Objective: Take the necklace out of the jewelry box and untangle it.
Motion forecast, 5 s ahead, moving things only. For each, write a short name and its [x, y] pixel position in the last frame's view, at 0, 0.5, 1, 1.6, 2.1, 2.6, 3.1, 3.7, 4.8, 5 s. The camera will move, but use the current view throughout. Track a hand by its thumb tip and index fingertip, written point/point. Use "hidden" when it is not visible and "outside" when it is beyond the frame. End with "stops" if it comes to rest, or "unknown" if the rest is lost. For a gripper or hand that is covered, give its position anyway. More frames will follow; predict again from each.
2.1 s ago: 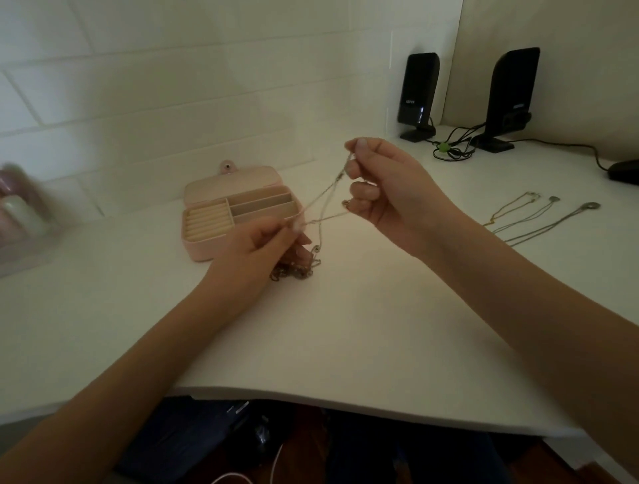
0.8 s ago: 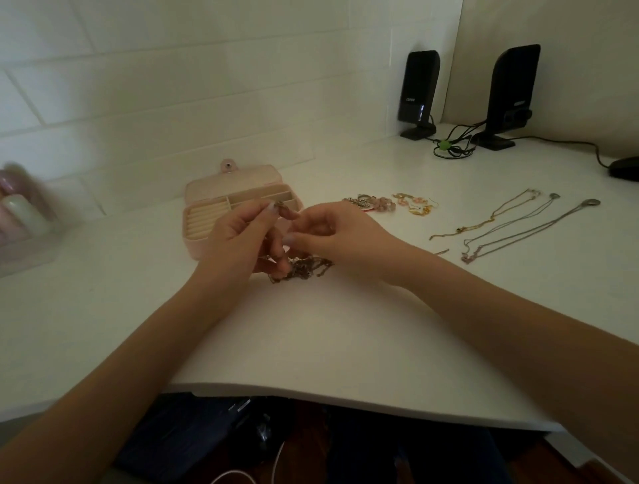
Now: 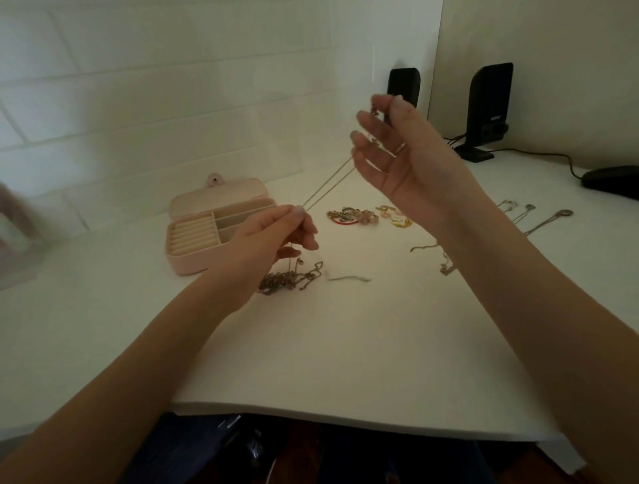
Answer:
thin chain necklace with small charm: [332, 184] [347, 179] [340, 199] [357, 184] [417, 195] [617, 243] [625, 261] [625, 258] [496, 255] [496, 255]
silver necklace with swan pendant: [285, 280] [285, 280] [285, 280] [285, 280] [285, 280] [285, 280] [285, 280] [285, 280] [261, 270] [260, 280]
left hand: [301, 208]/[315, 231] [281, 210]/[295, 234] [267, 212]/[278, 231] [282, 213]/[294, 225] [325, 239]/[328, 242] [473, 257]/[471, 264] [511, 273]/[503, 269] [547, 318]/[522, 248] [229, 241]/[237, 242] [225, 240]/[228, 245]
right hand: [388, 101]/[369, 104] [430, 102]/[411, 104] [393, 133]/[376, 142] [433, 135]/[420, 135] [469, 138]/[461, 141] [627, 172]/[629, 182] [600, 206]/[604, 195] [597, 212]/[592, 190] [271, 234]/[276, 238] [288, 214]/[289, 222]

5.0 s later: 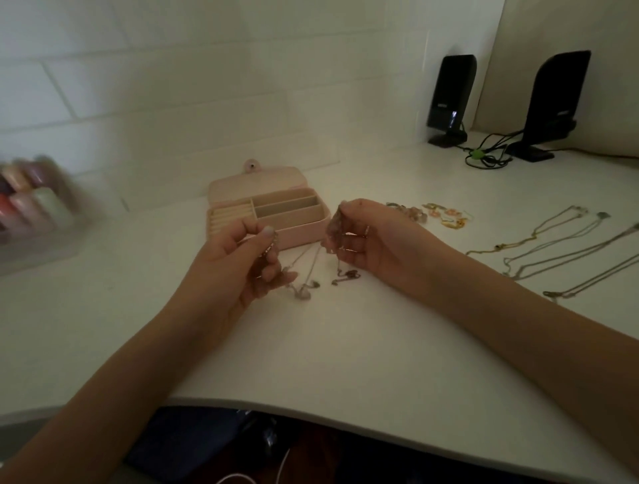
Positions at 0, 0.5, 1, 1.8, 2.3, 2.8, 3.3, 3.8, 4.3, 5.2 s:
twisted silver chain necklace: [305, 259] [308, 276] [328, 241] [373, 178] [362, 173] [365, 170] [365, 171] [372, 182] [381, 239] outside
silver necklace with swan pendant: [315, 277] [323, 276] [334, 273] [311, 285] stops
left hand: [270, 230]/[275, 236] [278, 226]/[279, 232] [324, 221]/[323, 205] [294, 212]/[300, 230] [260, 199]/[270, 190] [280, 217]/[276, 188] [292, 258]/[287, 161] [273, 252]/[291, 172] [317, 243]/[313, 236] outside
right hand: [337, 206]/[338, 215] [326, 224]/[325, 235] [326, 216]/[319, 224] [416, 144]/[416, 156] [414, 145]/[407, 160] [430, 146]/[422, 160] [425, 150]/[421, 165] [425, 152]/[419, 166] [435, 155]/[422, 168] outside

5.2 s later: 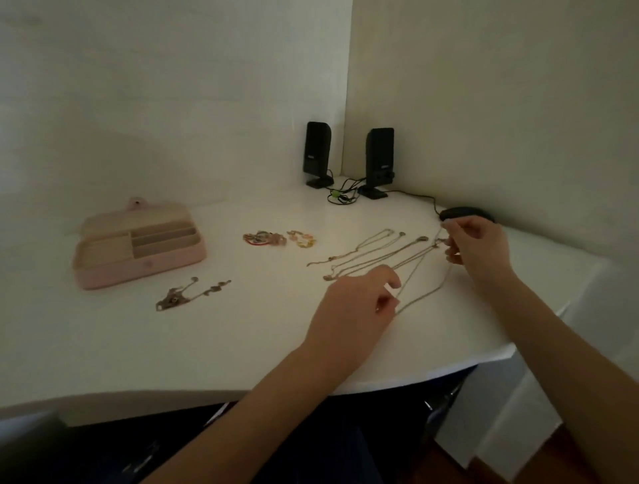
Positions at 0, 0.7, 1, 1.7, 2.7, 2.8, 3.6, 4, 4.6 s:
twisted silver chain necklace: [422, 279] [434, 274] [434, 268] [439, 268] [374, 273] stops
fine silver chain necklace: hidden hidden hidden hidden [166, 291] [172, 297] [169, 296] [164, 294] [187, 275]
silver necklace with swan pendant: [177, 297] [177, 297] [177, 297] [177, 297] [166, 291] [173, 300] [175, 309] [169, 311] [193, 293]
left hand: [394, 296]/[397, 286] [393, 287]/[403, 284] [394, 291]/[405, 281] [417, 289]/[419, 281] [165, 267]/[169, 270] [170, 268]/[176, 269] [161, 268]/[172, 263] [161, 268]/[170, 262] [177, 273]/[185, 272]
right hand: [446, 220]/[443, 225] [444, 241]/[448, 237] [458, 241]/[456, 239] [455, 228]/[460, 236] [170, 287]/[176, 277] [162, 288]/[169, 280] [186, 252]/[187, 252] [165, 281]/[167, 284] [184, 252]/[186, 241]

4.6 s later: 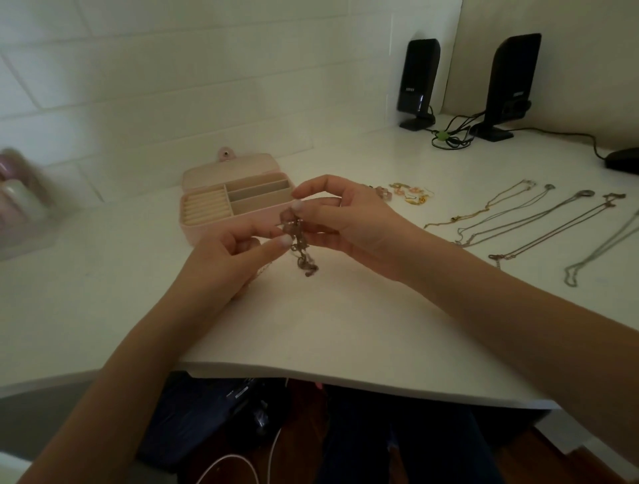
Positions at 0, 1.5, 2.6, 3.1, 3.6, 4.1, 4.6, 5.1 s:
fine silver chain necklace: [297, 237] [260, 251] [264, 236] [272, 234] [277, 231] [277, 223] [271, 208] [303, 199]
silver necklace with swan pendant: [305, 259] [272, 273] [277, 266] [285, 265] [292, 264] [281, 270] [312, 249] [275, 234]
left hand: [290, 236]/[293, 233] [253, 213]/[275, 216] [256, 230]/[270, 205] [270, 256]/[284, 203] [272, 250]/[281, 201] [274, 231]/[272, 230] [229, 211]/[244, 215] [183, 203]/[215, 216]
right hand: [292, 210]/[292, 197] [263, 244]/[256, 237] [295, 226]/[286, 216] [272, 227]/[267, 232] [290, 205]/[289, 218] [296, 213]/[300, 220] [301, 190]/[335, 208] [339, 158]/[354, 192]

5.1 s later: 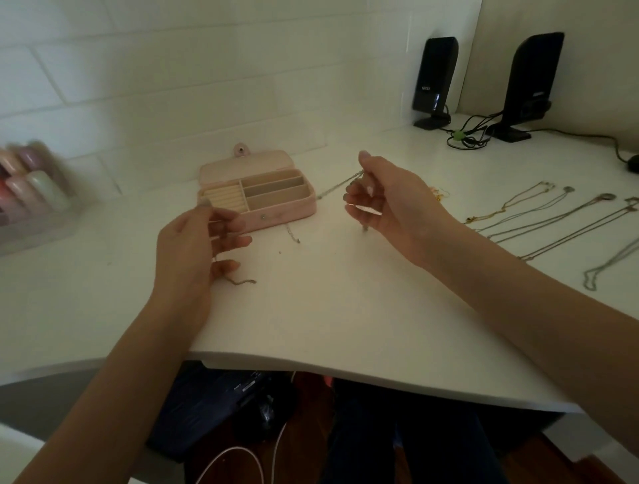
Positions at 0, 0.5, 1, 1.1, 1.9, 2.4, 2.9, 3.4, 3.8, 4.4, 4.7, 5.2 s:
fine silver chain necklace: [319, 196] [315, 192] [318, 175] [320, 182] [269, 215] hidden hidden hidden hidden [470, 174] [494, 160] [489, 175]
silver necklace with swan pendant: [292, 230] [264, 219] [235, 219] [245, 241] [297, 265] stops
left hand: [203, 197]/[232, 211] [163, 197]/[160, 218] [165, 191]/[153, 219] [141, 186]/[150, 218] [267, 190]/[276, 184] [213, 119]/[223, 108] [231, 43]/[243, 25] outside [239, 117]/[248, 107] [340, 196]/[344, 195] [394, 201]/[399, 204] [406, 208]/[416, 210]
right hand: [357, 156]/[371, 190] [368, 137]/[367, 168] [421, 111]/[408, 139] [412, 122]/[403, 149] [284, 208]/[281, 218] [328, 195]/[320, 217] [332, 198]/[325, 222] [295, 164]/[292, 207] [422, 155]/[405, 186] [503, 169]/[489, 171] [535, 137]/[513, 140] [533, 172]/[507, 166]

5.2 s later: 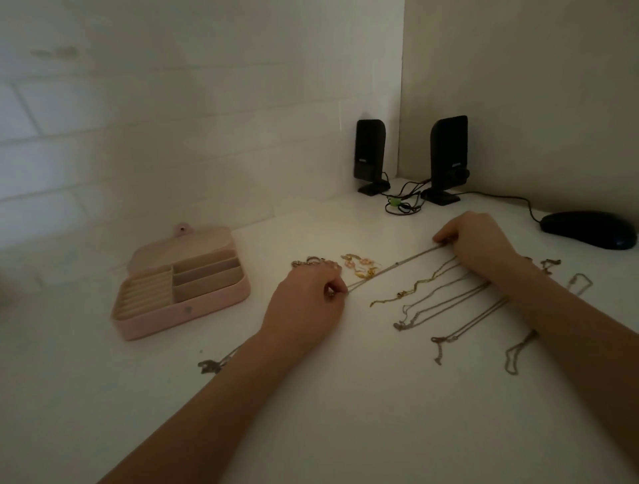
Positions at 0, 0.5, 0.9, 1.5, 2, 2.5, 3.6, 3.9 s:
fine silver chain necklace: [393, 265] [396, 269] [357, 311] stops
silver necklace with swan pendant: [212, 366] [212, 366] [212, 366] [206, 370] [219, 358] [233, 325] [201, 332] [214, 344]
left hand: [337, 287]/[348, 288] [342, 290]/[347, 294] [249, 322]/[254, 312] [203, 328]/[211, 332] [219, 350]/[219, 352] [188, 323]/[195, 321] [104, 260]/[115, 249] [161, 248]/[173, 248]
right hand: [460, 237]/[438, 232] [450, 240]/[437, 234] [362, 244]/[349, 239] [235, 340]/[245, 335] [252, 284]/[255, 292] [287, 252]/[283, 253] [316, 223]/[315, 219] [281, 246]/[268, 226]

